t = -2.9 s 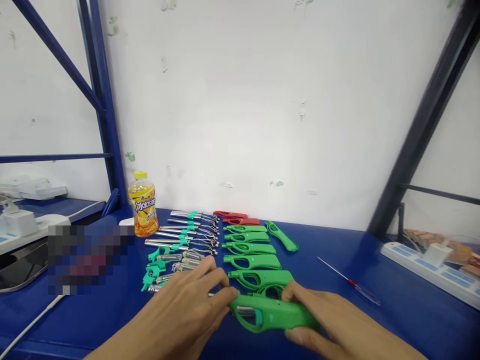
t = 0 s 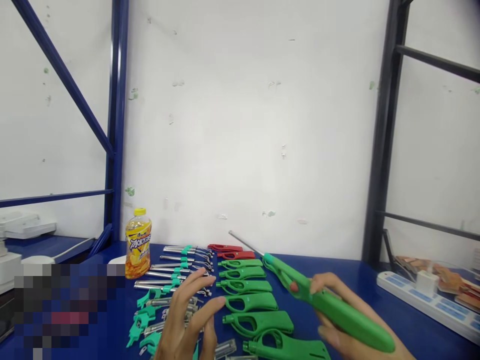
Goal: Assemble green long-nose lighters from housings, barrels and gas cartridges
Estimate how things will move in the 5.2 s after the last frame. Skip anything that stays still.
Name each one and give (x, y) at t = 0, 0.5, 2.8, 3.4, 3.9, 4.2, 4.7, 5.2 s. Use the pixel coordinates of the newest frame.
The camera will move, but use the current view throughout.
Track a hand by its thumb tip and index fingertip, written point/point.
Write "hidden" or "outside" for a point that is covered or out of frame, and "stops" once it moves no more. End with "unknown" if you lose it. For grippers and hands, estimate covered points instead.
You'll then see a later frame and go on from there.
green long-nose lighter: (311, 290) (316, 280) (249, 314) (247, 319) (247, 314) (235, 324) (216, 313) (214, 312)
left hand: (200, 310)/(223, 303) (203, 310)/(228, 311) (205, 308)/(229, 288) (213, 317)/(234, 302) (210, 314)/(235, 294) (206, 324)/(233, 315) (196, 319)/(216, 318) (197, 317)/(220, 307)
right hand: (316, 317)/(309, 298) (321, 307)/(340, 309) unknown

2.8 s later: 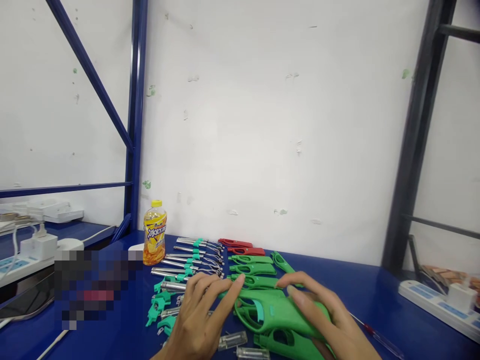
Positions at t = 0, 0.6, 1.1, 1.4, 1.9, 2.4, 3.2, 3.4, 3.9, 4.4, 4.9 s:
green long-nose lighter: (263, 308) (260, 313) (260, 308) (249, 316) (230, 304) (228, 302) (194, 269) (190, 269) (188, 269) (191, 271) (192, 271)
clear gas cartridge: (233, 340) (233, 340) (233, 340) (233, 340) (233, 340) (233, 340) (230, 342) (229, 344) (231, 351) stops
left hand: (218, 298)/(243, 281) (226, 307)/(247, 295) (224, 304)/(248, 287) (221, 313)/(247, 307) (211, 307)/(231, 308) (212, 306)/(235, 298) (192, 272)/(205, 265) (191, 272)/(203, 266) (190, 271)/(205, 261) (191, 274)/(206, 265) (192, 275)/(207, 267)

